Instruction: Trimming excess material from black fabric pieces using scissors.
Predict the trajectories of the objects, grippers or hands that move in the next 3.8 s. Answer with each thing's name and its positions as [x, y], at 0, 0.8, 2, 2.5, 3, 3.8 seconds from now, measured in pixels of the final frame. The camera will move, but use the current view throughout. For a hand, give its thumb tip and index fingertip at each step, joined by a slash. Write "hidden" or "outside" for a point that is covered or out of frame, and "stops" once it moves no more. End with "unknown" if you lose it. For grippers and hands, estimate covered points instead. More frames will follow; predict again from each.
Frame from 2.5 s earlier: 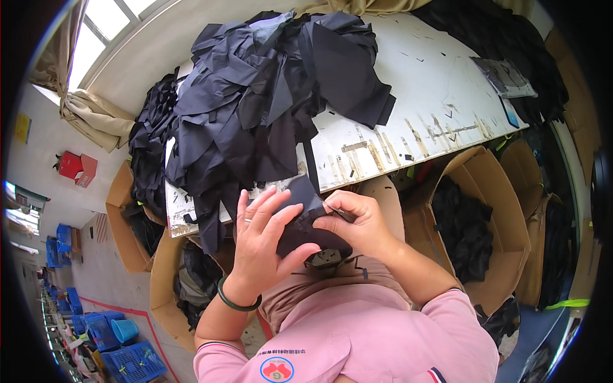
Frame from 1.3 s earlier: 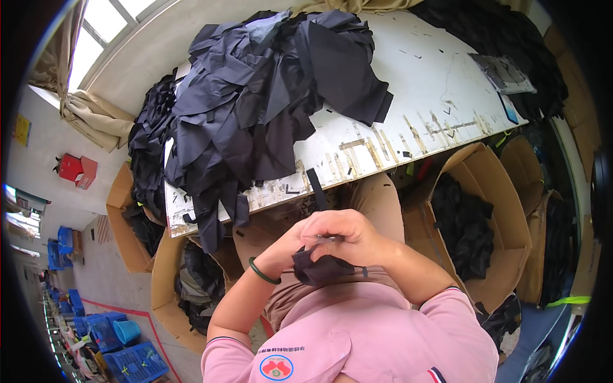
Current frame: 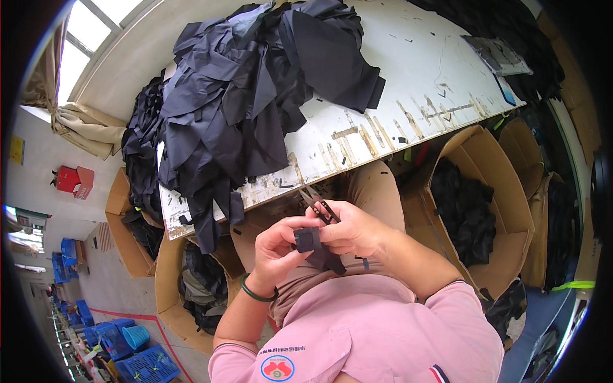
small thread snips: [319, 205] [315, 237] [326, 237] [331, 245] [331, 249] [332, 264]
black fabric piece: [316, 249] [300, 225] [311, 230] [315, 255] [316, 258] [312, 283]
left hand: [310, 248]/[303, 246] [295, 234]/[286, 234] [305, 242]/[299, 242] [303, 259]/[297, 252] [308, 265]/[307, 258] [303, 279]/[311, 273]
right hand: [316, 231]/[312, 224] [311, 252]/[319, 255] [314, 248]/[327, 246] [329, 262]/[345, 249] [330, 264]/[345, 253] [339, 280]/[349, 261]

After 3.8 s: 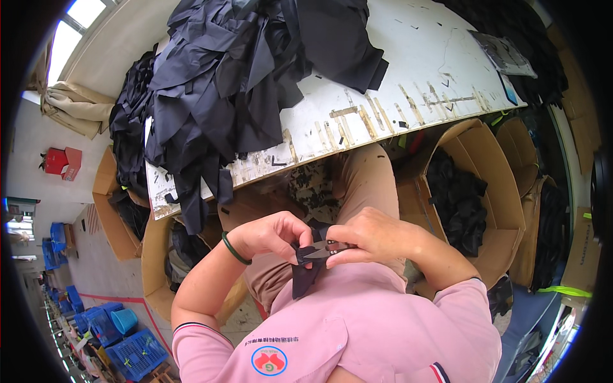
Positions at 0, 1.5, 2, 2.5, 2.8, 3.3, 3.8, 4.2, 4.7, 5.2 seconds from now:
small thread snips: [327, 249] [330, 230] [329, 228] [342, 210] [436, 183] [375, 173] [305, 164] [289, 212] [311, 178] [348, 161]
black fabric piece: [305, 268] [312, 227] [312, 229] [318, 226] [359, 203] [475, 181] hidden hidden hidden hidden
black fabric piece: hidden hidden hidden hidden hidden [262, 101] [314, 145] [257, 230] [259, 192] [279, 193]
left hand: [295, 264]/[304, 257] [309, 232]/[311, 222] [310, 233]/[308, 225] [317, 227]/[316, 220] [287, 165]/[278, 144] [258, 113]/[248, 110] [302, 237]/[303, 233] [195, 210]/[195, 206] [211, 197]/[205, 191] [218, 190]/[237, 167]
right hand: [333, 266]/[345, 246] [328, 249]/[345, 232] [326, 246]/[341, 231] [331, 232]/[343, 219] [429, 190]/[433, 187] [497, 223]/[492, 224] [305, 173]/[300, 163] [279, 222]/[274, 221] [288, 188]/[286, 177] [317, 184]/[332, 179]

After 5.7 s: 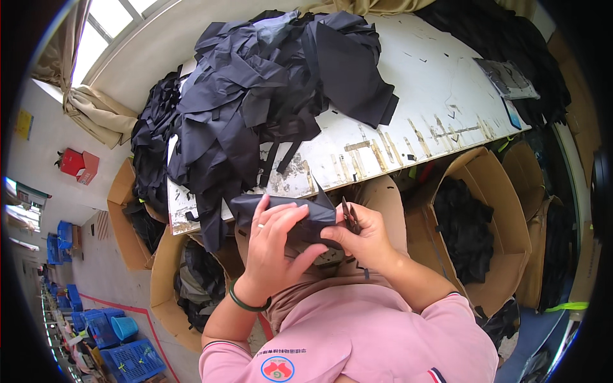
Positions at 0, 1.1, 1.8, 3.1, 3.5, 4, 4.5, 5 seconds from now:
small thread snips: [350, 216] [336, 241] [334, 210] [327, 244] [324, 238] [320, 242] [323, 243] [329, 242]
black fabric piece: [299, 218] [325, 275] [319, 235] [308, 223] [309, 224] [313, 227] [316, 228] [318, 236]
left hand: [321, 247]/[306, 216] [329, 243]/[335, 226] [318, 244]/[314, 237] [303, 235]/[295, 235] [306, 237]/[297, 236] [310, 240]/[302, 237] [313, 244]/[305, 241] [314, 249]/[309, 244]
right hand: [323, 233]/[336, 229] [318, 262]/[318, 252] [323, 230]/[324, 225] [320, 257]/[326, 257] [314, 255]/[328, 253] [311, 257]/[326, 250] [314, 256]/[325, 253] [323, 256]/[329, 256]

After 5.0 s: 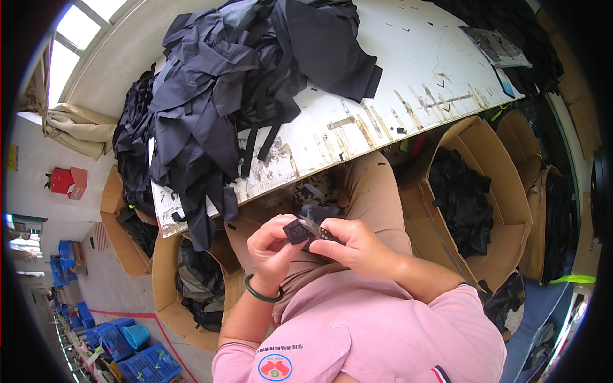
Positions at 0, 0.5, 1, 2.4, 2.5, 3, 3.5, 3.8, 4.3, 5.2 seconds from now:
small thread snips: [319, 232] [326, 238] [326, 242] [331, 258] [330, 260] [327, 265] [328, 266] [332, 261] [327, 240] [339, 231]
black fabric piece: [306, 226] [309, 236] [311, 243] [310, 274] [310, 276] [309, 280] [312, 282] [312, 282] [317, 232] [318, 238]
left hand: [304, 240]/[297, 236] [301, 250]/[296, 244] [304, 254]/[302, 247] [298, 274]/[307, 267] [300, 276]/[309, 270] [305, 280]/[312, 275] [308, 281]/[316, 278] [309, 279]/[315, 275] [313, 242]/[313, 235] [315, 242]/[316, 236]
right hand: [313, 248]/[321, 246] [321, 258]/[338, 250] [326, 260]/[340, 244] [337, 275]/[347, 255] [336, 277]/[345, 257] [335, 280]/[345, 259] [337, 279]/[346, 260] [339, 275]/[349, 258] [328, 258]/[343, 242] [333, 245]/[350, 237]

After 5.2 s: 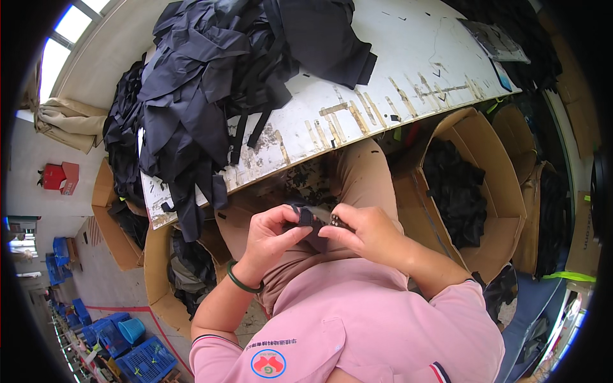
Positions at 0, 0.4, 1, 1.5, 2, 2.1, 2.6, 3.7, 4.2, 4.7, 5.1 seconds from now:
small thread snips: [331, 219] [373, 205] [505, 235] [396, 145] [384, 154] [382, 156] [368, 167] [314, 168] [327, 169] [333, 177] [333, 193]
black fabric piece: [310, 226] [335, 221] [457, 187] hidden hidden hidden hidden hidden hidden hidden hidden
black fabric piece: hidden hidden [222, 51] [277, 54] [313, 169] [345, 198] [301, 179] [276, 205] [272, 200] [282, 227] [289, 244]
left hand: [307, 231]/[307, 225] [334, 225]/[335, 208] [223, 59]/[211, 47] [239, 71]/[227, 72] [297, 201]/[297, 201] [279, 225]/[285, 228] [262, 172]/[286, 166] [253, 197]/[266, 186] [227, 201]/[214, 188] [287, 219]/[275, 210] [305, 219]/[293, 208]
right hand: [325, 234]/[342, 226] [356, 212]/[362, 204] [500, 229]/[500, 232] [384, 144]/[376, 130] [338, 143]/[347, 110] [340, 175]/[336, 157] [365, 191]/[347, 166] [302, 182]/[303, 181] [305, 195]/[323, 187] [305, 202]/[309, 182] [316, 203]/[321, 191]

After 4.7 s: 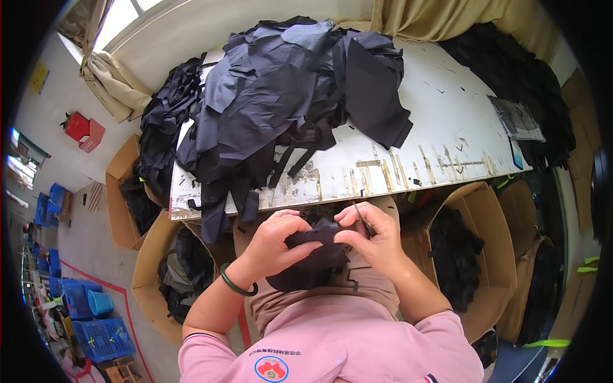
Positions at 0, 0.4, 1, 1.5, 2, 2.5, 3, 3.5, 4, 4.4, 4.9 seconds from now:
small thread snips: [364, 222] [363, 234] [359, 256] [384, 213] [370, 227] [336, 218] [333, 224] [337, 228] [320, 250] stops
black fabric piece: [311, 254] [310, 270] [319, 287] [328, 263] [339, 259] [326, 256] [325, 262] [313, 244] [308, 234] [309, 235] [312, 238]
left hand: [316, 248]/[308, 238] [331, 252]/[324, 240] [341, 270]/[352, 262] [317, 226]/[316, 210] [341, 249]/[338, 237] [320, 248]/[316, 245] [319, 257]/[312, 253] [306, 240]/[300, 239] [308, 245]/[301, 242] [312, 249]/[305, 246] [315, 253]/[306, 251]
right hand: [336, 238]/[343, 222] [344, 240]/[350, 232] [339, 277]/[349, 262] [364, 227]/[373, 221] [347, 234]/[361, 232] [324, 235]/[322, 233] [324, 238]/[320, 237] [338, 242]/[335, 237] [313, 262]/[318, 259] [314, 262]/[324, 257] [317, 262]/[322, 255]

